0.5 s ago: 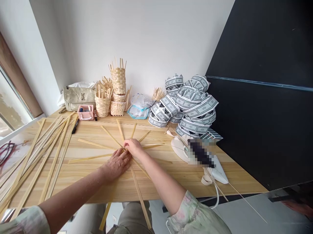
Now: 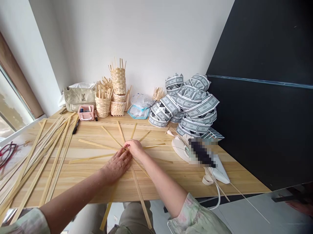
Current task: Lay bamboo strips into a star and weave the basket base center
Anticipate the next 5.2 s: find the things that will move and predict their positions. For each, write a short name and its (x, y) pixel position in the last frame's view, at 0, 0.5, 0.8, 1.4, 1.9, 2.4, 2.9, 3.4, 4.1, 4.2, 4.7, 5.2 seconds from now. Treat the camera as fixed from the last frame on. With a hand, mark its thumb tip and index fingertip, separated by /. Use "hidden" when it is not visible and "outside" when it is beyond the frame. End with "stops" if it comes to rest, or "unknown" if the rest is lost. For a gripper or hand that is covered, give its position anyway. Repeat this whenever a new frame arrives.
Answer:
thin bamboo weaving strip: (159, 145) (158, 145) (159, 145) (158, 145) (164, 152) (145, 136) (143, 133) (144, 129) (149, 130) (149, 130) (160, 138) (153, 146)
right hand: (128, 147)/(124, 148) (128, 147)/(124, 148) (128, 147)/(124, 148) (128, 147)/(124, 148) (136, 146)/(131, 145) (140, 142)/(137, 143) (141, 143)/(133, 140) (138, 141)/(134, 140) (139, 140)/(137, 139) (140, 141)/(139, 140) (137, 147)/(139, 148) (137, 151)/(135, 153)

